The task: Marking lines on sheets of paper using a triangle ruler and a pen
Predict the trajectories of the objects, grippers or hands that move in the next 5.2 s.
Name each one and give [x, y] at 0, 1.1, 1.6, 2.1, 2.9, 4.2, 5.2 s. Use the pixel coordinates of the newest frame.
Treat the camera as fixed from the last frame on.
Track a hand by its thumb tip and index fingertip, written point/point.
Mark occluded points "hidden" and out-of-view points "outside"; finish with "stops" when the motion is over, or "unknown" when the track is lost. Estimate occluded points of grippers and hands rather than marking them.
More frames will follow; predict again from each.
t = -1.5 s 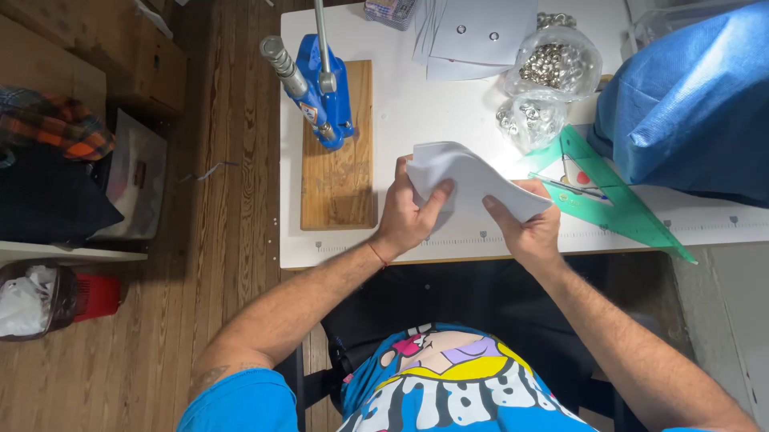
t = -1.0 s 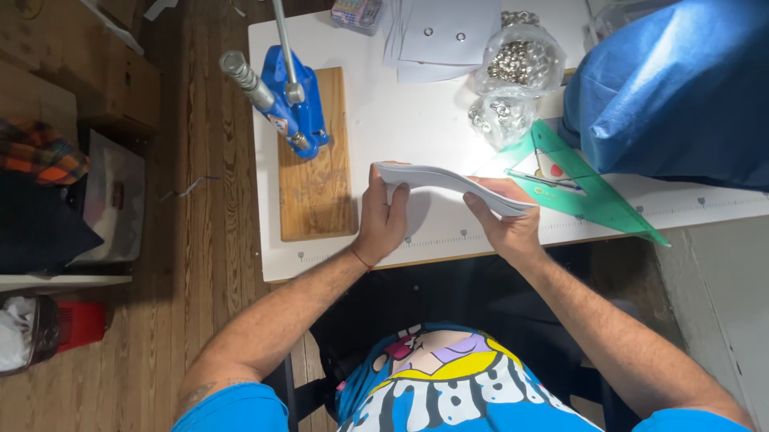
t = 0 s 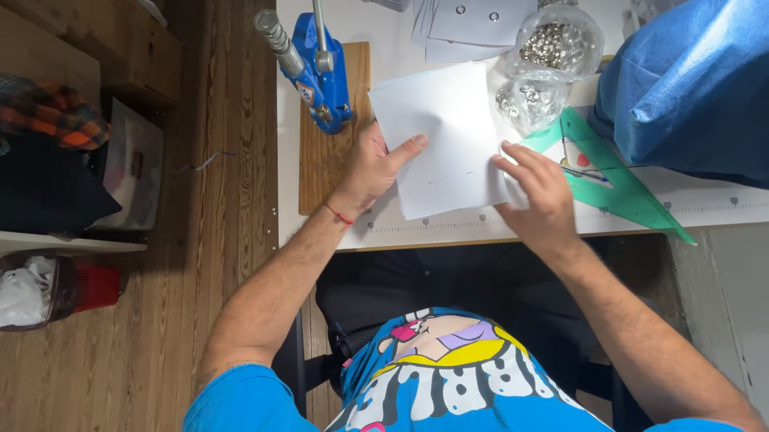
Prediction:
stack of white paper sheets: [440, 140] [514, 165] [511, 161] [549, 153] [530, 154] [458, 157] [448, 174]
left hand: [435, 134]/[422, 124] [372, 138]/[372, 122] [472, 163]/[447, 164] [402, 163]/[393, 129] [404, 164]/[398, 148] [436, 148]/[433, 149] [398, 169]/[402, 142]
right hand: [495, 183]/[494, 158] [549, 162]/[547, 155] [538, 157]/[539, 156] [586, 144]/[581, 149] [558, 150]/[561, 155] [495, 178]/[495, 162] [589, 198]/[594, 181]

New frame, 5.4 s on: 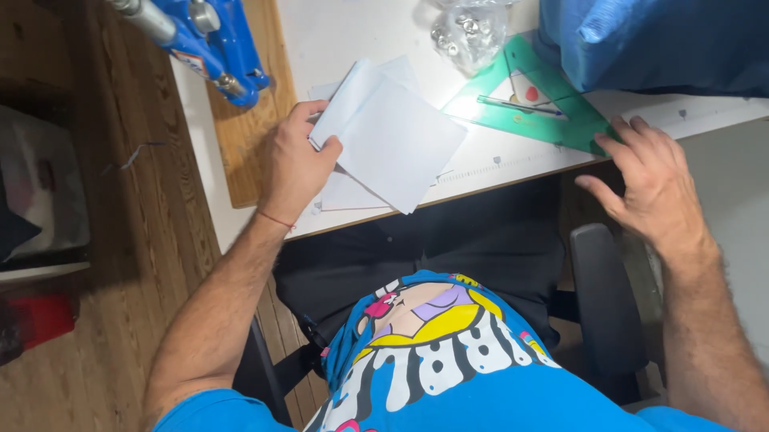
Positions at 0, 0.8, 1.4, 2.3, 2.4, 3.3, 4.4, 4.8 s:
green triangle ruler: [555, 115] [573, 118] [573, 98] [577, 117] [550, 144] [458, 177] [452, 168] [450, 158]
stack of white paper sheets: [394, 138] [388, 134] [382, 73] stops
white paper sheet: hidden hidden [331, 137] [405, 160] [402, 158] [380, 136] [377, 129] [377, 129]
left hand: [331, 140]/[328, 109] [330, 119]/[324, 115] [319, 30]/[334, 64] [413, 236]/[419, 183] [428, 230]/[442, 197] [422, 217]/[422, 179] [425, 229]/[421, 172] [424, 228]/[420, 169]
right hand: [582, 183]/[603, 139] [680, 151]/[675, 143] [561, 153]/[552, 139] [608, 180]/[604, 149] [599, 192]/[594, 146] [522, 224]/[513, 174] [527, 225]/[511, 176] [559, 172]/[559, 130]

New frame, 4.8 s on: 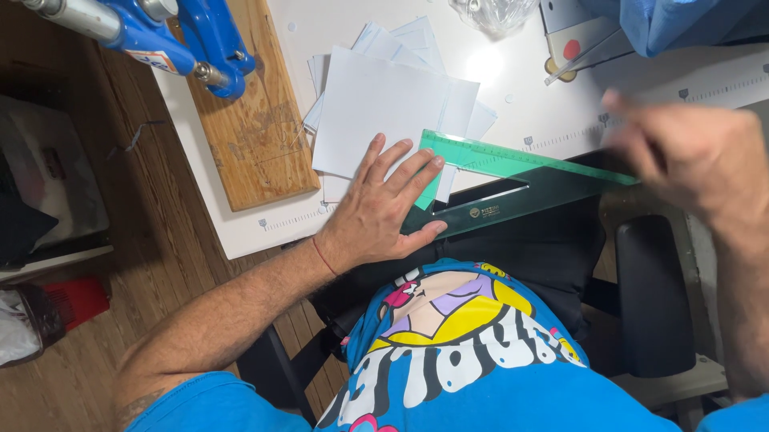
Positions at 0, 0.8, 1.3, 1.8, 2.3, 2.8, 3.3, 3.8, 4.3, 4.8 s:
green triangle ruler: [487, 184] [487, 184] [484, 185] [488, 184] [529, 179] [452, 187] [418, 170] [419, 165] [423, 161] [418, 159]
clear ballpoint pen with blue tip: [580, 58] [516, 97] [487, 114] [548, 97] [631, 198] [532, 190] [485, 177] [493, 159] [485, 78] [483, 83]
white paper sheet: [390, 120] [390, 120] [390, 120] [390, 120] [411, 121] [408, 84] stops
left hand: [447, 225]/[441, 159] [448, 224]/[443, 161] [448, 224]/[443, 163] [449, 224]/[444, 160] [380, 141]/[404, 111] [374, 188]/[370, 171] [398, 275]/[395, 184] [402, 239]/[395, 175] [402, 232]/[414, 188] [399, 230]/[411, 186]
right hand: [605, 149]/[610, 97] [494, 101]/[475, 80] [454, 122]/[445, 125] [499, 90]/[484, 74] [588, 163]/[579, 174] [503, 167]/[492, 172] [465, 200]/[448, 164] [469, 196]/[461, 152] [470, 97]/[451, 81] [457, 133]/[449, 88]

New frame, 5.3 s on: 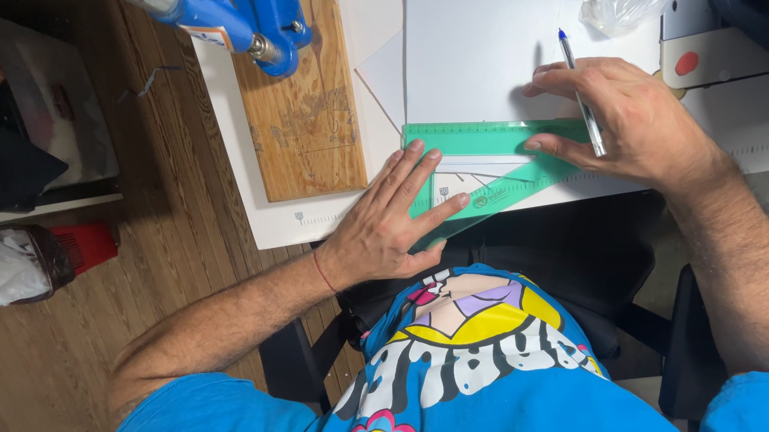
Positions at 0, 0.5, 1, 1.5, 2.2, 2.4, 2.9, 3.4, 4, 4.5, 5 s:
green triangle ruler: [477, 166] [476, 167] [477, 166] [478, 165] [476, 163] [474, 163] [474, 164] [475, 165] [477, 164] [520, 198] [768, 269]
clear ballpoint pen with blue tip: [582, 94] [581, 96] [583, 96] [618, 78] [575, 110] [577, 111] [580, 98] [519, 108] [515, 111] [569, 206] outside
white paper sheet: [473, 72] [473, 72] [473, 72] [473, 72] [473, 72] [473, 72] [473, 72] [473, 72] [473, 72] [473, 72] [484, 92]
left hand: [446, 240]/[467, 197] [442, 239]/[465, 198] [443, 237]/[466, 198] [441, 235]/[468, 196] [443, 235]/[465, 195] [442, 237]/[466, 194] [443, 238]/[465, 193] [443, 240]/[464, 196] [443, 237]/[467, 193] [487, 295]/[487, 280] [472, 191]/[469, 192]
right hand: [534, 147]/[533, 88] [533, 154]/[533, 88] [533, 155]/[536, 89] [629, 81]/[566, 62] [539, 115]/[525, 114] [540, 114]/[526, 116] [537, 104]/[529, 95] [492, 115]/[476, 113] [482, 118]/[473, 117] [560, 213]/[536, 210] [766, 296]/outside

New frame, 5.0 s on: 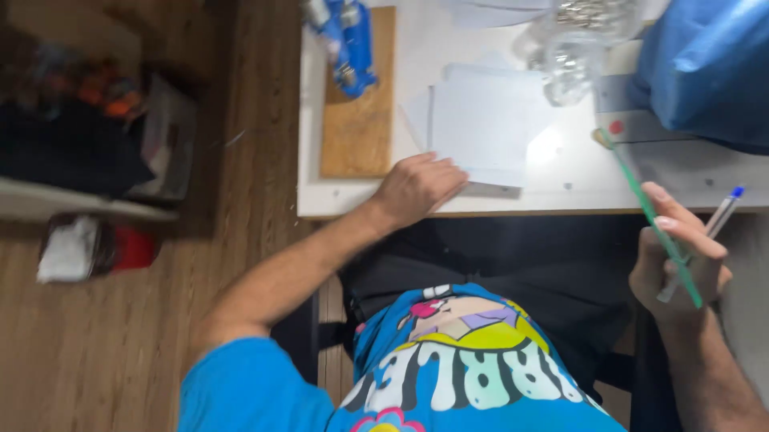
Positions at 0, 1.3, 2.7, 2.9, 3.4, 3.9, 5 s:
green triangle ruler: [649, 214] [594, 185] [568, 181] [567, 181] [569, 179] [562, 180] [531, 210]
clear ballpoint pen with blue tip: [704, 240] [670, 208] [611, 200] [613, 199] [624, 147] [558, 133] [575, 225]
white paper sheet: [481, 126] [357, 139] stops
white paper sheet: hidden [496, 119] [489, 138] stops
left hand: [464, 180]/[462, 183] [437, 147]/[473, 135] [512, 197]/[523, 171] [514, 199]/[524, 171] [512, 198]/[523, 172] [512, 197]/[522, 173] [439, 129]/[497, 123]
right hand: [651, 234]/[666, 228] [654, 209]/[626, 188] [592, 213]/[578, 189] [595, 212]/[580, 187] [623, 143]/[598, 120] [542, 138]/[527, 139] [557, 225]/[543, 209]

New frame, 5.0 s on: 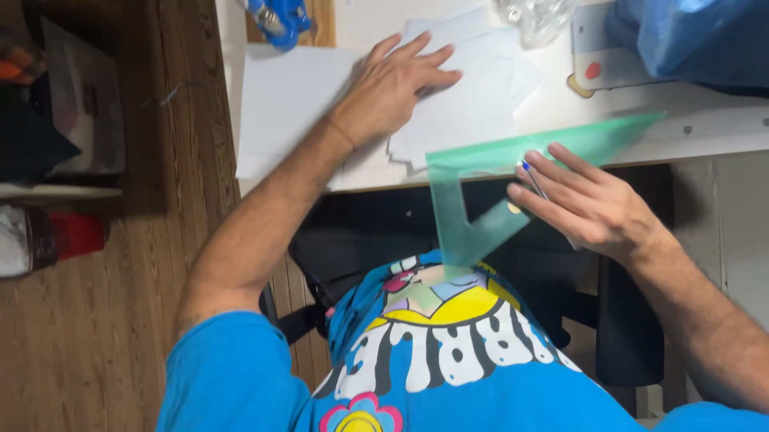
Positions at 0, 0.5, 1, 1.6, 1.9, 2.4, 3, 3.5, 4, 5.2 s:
green triangle ruler: [499, 186] [475, 157] stops
clear ballpoint pen with blue tip: [547, 202] [515, 175] [516, 174] [512, 180] [511, 178] [514, 177] [537, 83] [537, 91] [559, 69] [494, 102]
left hand: [393, 87]/[460, 75] [441, 159]/[430, 93] stops
right hand: [528, 201]/[512, 186] [504, 176]/[481, 164] [504, 177]/[483, 165] [503, 182]/[479, 168] [501, 181]/[478, 168] [492, 200]/[483, 169] [508, 92]/[506, 95] [517, 103]/[506, 105] [529, 78]/[524, 85] [493, 135]/[477, 117]

